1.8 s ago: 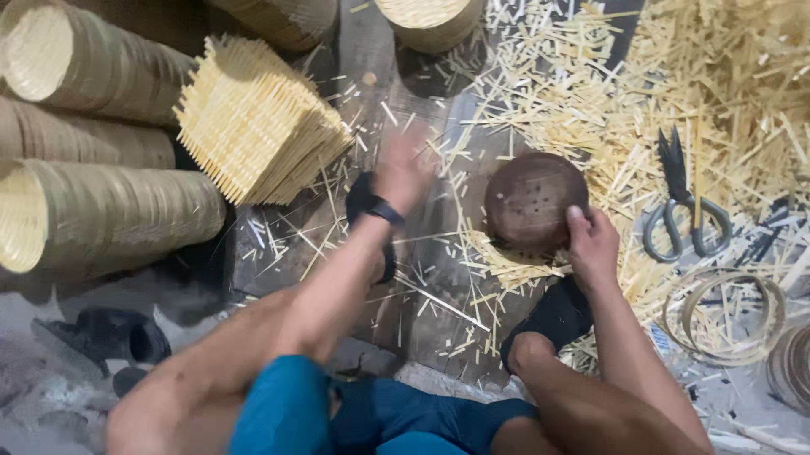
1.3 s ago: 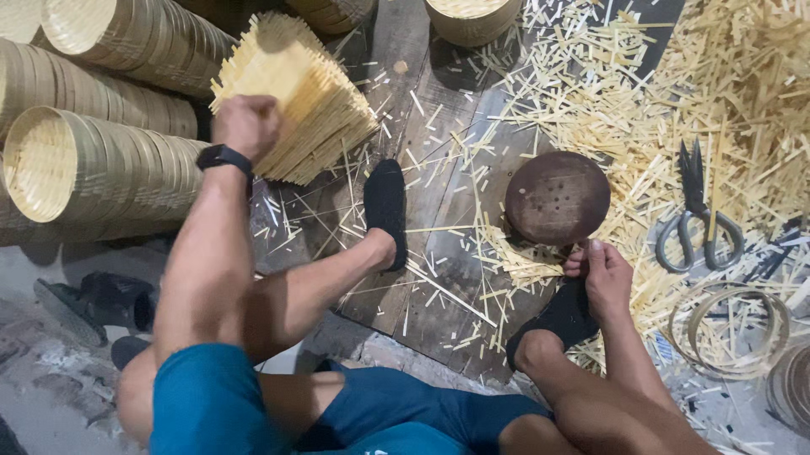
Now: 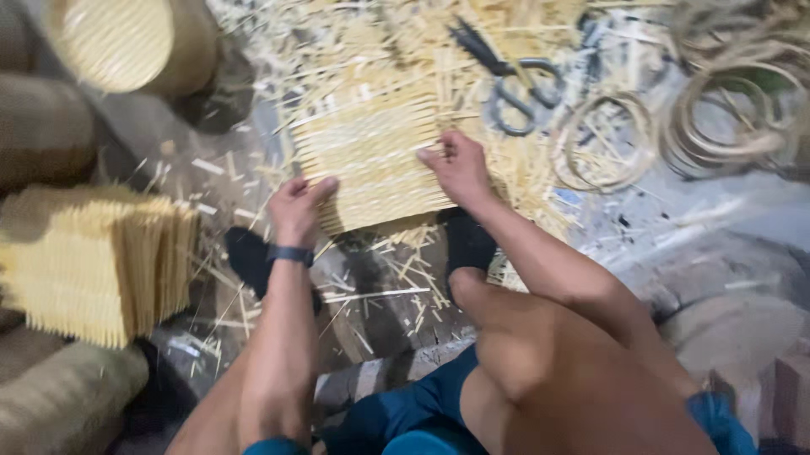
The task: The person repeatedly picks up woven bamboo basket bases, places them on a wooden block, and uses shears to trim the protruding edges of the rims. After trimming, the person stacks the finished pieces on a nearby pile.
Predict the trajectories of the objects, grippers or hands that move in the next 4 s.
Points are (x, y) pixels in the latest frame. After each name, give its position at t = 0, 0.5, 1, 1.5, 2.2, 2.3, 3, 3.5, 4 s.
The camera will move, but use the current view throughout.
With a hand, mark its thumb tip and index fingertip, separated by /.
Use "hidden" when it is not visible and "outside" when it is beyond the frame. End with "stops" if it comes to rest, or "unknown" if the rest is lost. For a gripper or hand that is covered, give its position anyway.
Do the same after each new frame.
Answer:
thin bamboo ring: (605, 140) (603, 135) (611, 120) (454, 259) (355, 190) (368, 196) (370, 166) (385, 162) (391, 163)
left hand: (332, 182)/(321, 177) (284, 186)/(260, 178) (269, 179)/(254, 170) (312, 121)/(420, 163) (254, 184)/(283, 190) (272, 173)/(299, 189) (303, 170)/(305, 167) (331, 171)/(328, 168) (339, 172)/(333, 167)
right hand: (430, 152)/(445, 147) (638, 142)/(660, 131) (670, 93)/(672, 90) (375, 215)/(373, 181) (416, 112)/(398, 136) (408, 125)/(404, 156) (418, 148)/(427, 138) (431, 145)/(436, 135) (434, 143)/(441, 135)

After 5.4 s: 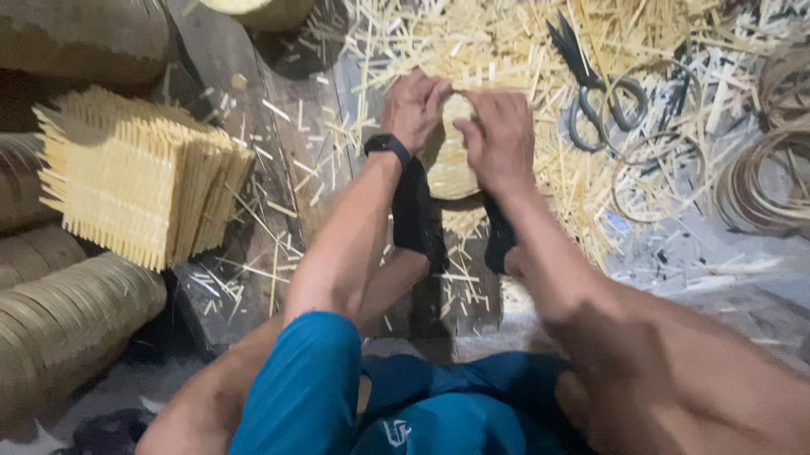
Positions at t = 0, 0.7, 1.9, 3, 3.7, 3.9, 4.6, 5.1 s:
round dark wooden block: hidden hidden (459, 158) (454, 134) (458, 133) (460, 140) (462, 136) (455, 137)
large metal shears: (594, 83) (594, 83) (594, 83) (530, 127) (533, 109) (512, 105) (522, 103) (511, 108)
woven bamboo basket base: (456, 139) (452, 137) (459, 168) (455, 133) stops
left hand: (445, 88)/(445, 89) (406, 90)/(401, 89) (439, 194)/(419, 170) (456, 167)/(450, 112) (444, 164)/(466, 114) (443, 167)/(468, 116) (449, 174)/(457, 104) (451, 168)/(438, 105)
right hand: (463, 128)/(473, 125) (421, 82)/(440, 91) (603, 154)/(623, 137) (524, 155)/(559, 138) (536, 125)/(560, 107) (538, 125)/(564, 109) (538, 119)/(564, 111) (544, 122)/(565, 113)

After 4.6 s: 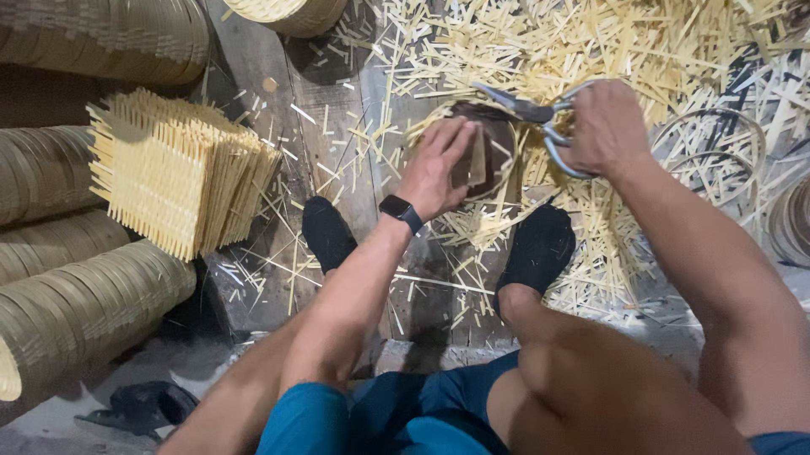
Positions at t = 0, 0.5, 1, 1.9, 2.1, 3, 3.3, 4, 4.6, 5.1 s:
round dark wooden block: (476, 150) (469, 151) (463, 148) (462, 146) (457, 149) (486, 169) (486, 165) (486, 160) (480, 163) (496, 173)
large metal shears: (545, 115) (533, 120) (554, 127) (527, 126) (544, 123) (619, 79) stops
woven bamboo basket base: (473, 152) (469, 151) (463, 148) (462, 146) (457, 149) (486, 167) (487, 163) (487, 161) (481, 163) (472, 159)
thin bamboo ring: (473, 152) (469, 151) (463, 148) (462, 146) (457, 148) (487, 166) (487, 161) (487, 159) (481, 163) (477, 162)
left hand: (461, 187)/(470, 119) (464, 180)/(451, 119) (473, 183)/(468, 127) (484, 182)/(479, 121) (472, 186)/(481, 127) (456, 136)/(454, 126) (460, 129)/(453, 119) (449, 183)/(449, 187) (451, 189)/(450, 192) (436, 151)/(441, 145)
right hand: (562, 132)/(592, 124) (568, 135)/(592, 127) (565, 140)/(589, 135) (560, 137)/(588, 123) (560, 135)/(587, 134) (524, 149)/(533, 143) (520, 144)/(529, 139) (530, 167)/(532, 168) (529, 171)/(562, 149) (504, 185)/(525, 149)

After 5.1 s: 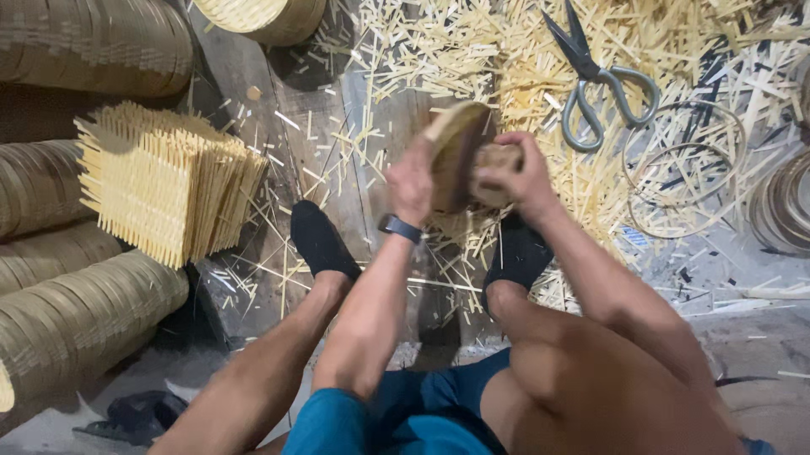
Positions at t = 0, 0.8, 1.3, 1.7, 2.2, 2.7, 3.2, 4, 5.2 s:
round dark wooden block: (476, 164) (573, 115) (560, 110) (516, 106) (435, 147) (439, 149) (439, 149) (439, 149) hidden
woven bamboo basket base: (451, 152) (413, 85) outside outside stops
thin bamboo ring: (456, 154) (413, 85) outside outside stops
woven bamboo basket base: (135, 187) (135, 187) (135, 187) (135, 187) (135, 187) (111, 187) (125, 199) (157, 134) (451, 146)
darker woven bamboo mat: hidden hidden hidden hidden hidden hidden (209, 166) (239, 179) (239, 179)
left hand: (415, 145)/(422, 140) (403, 148)/(413, 122) (248, 21)/(260, 2) (359, 67)/(324, 42) (298, 151)/(272, 129) (155, 201)/(160, 215) (269, 218)/(209, 180) (145, 219)/(144, 195) (403, 168)/(392, 155)
right hand: (483, 175)/(503, 140) (551, 137)/(601, 82) (544, 135)/(591, 78) (536, 108)/(548, 76) (483, 145)/(482, 150) (506, 170)/(502, 176) (505, 171)/(500, 176) (512, 162)/(502, 169) (523, 151)/(541, 135)

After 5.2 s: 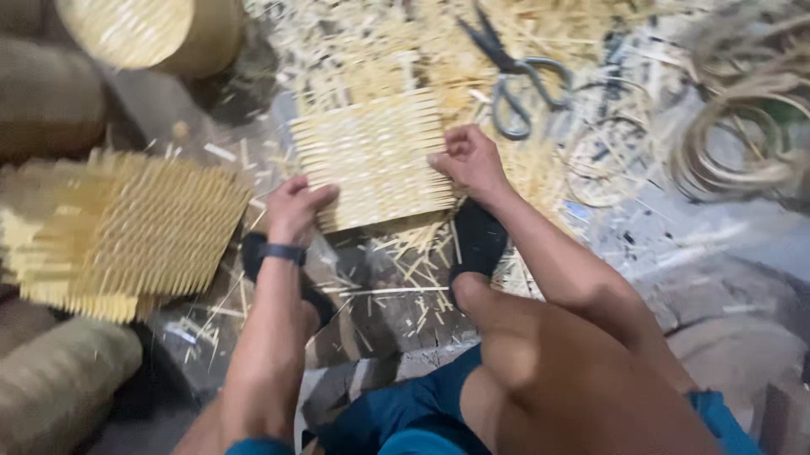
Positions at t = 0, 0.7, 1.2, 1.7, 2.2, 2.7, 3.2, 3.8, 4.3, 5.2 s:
woven bamboo basket base: (375, 159) (372, 170) (372, 170) (372, 170) (372, 170) (372, 170) (372, 170) (372, 170) (372, 170) (388, 173)
thin bamboo ring: (607, 130) (591, 140) (493, 267) (359, 185) (381, 232) (373, 186) (377, 174) (382, 178) (380, 176) (393, 172)
left hand: (332, 188)/(320, 178) (278, 176)/(256, 165) (392, 115)/(461, 170) (252, 192)/(291, 208) (293, 180)/(294, 218) (301, 183)/(302, 182) (328, 190)/(317, 182) (335, 195)/(322, 188) (331, 194)/(323, 190) (357, 133)/(356, 126)
right hand: (444, 154)/(456, 136) (611, 90)/(621, 83) (439, 212)/(433, 191) (432, 143)/(414, 149) (413, 160)/(437, 199) (420, 169)/(427, 165) (424, 166)/(429, 159) (423, 157)/(428, 150) (420, 152)/(425, 148) (401, 213)/(408, 228)

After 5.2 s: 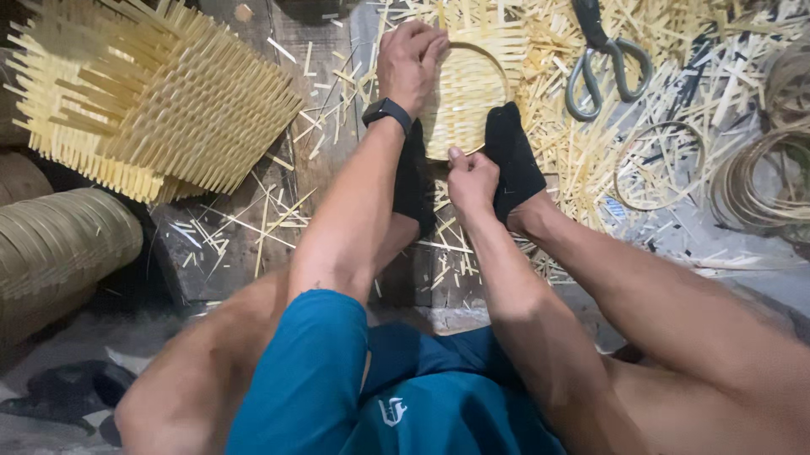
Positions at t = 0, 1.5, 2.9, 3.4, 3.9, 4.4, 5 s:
round dark wooden block: hidden hidden (458, 89) (470, 79) (471, 65) (469, 72) (475, 73)
large metal shears: (599, 44) (599, 44) (599, 44) (588, 68) (583, 80) (550, 70) (531, 62)
woven bamboo basket base: (458, 95) (433, 51) (473, 101) (484, 72) (484, 51) stops
thin bamboo ring: (457, 101) (434, 70) (460, 94) (470, 79) (471, 65) (468, 72) (470, 72)
left hand: (441, 41)/(441, 33) (419, 8)/outside (429, 137)/(445, 111) (478, 118)/(448, 41) (476, 107)/(480, 41) (457, 120)/(486, 63) (472, 105)/(462, 36)
right hand: (453, 145)/(454, 165) outside (627, 124)/(635, 114) (581, 121)/(593, 106) (567, 104)/(596, 90) (553, 92)/(577, 85) (554, 85)/(581, 74)

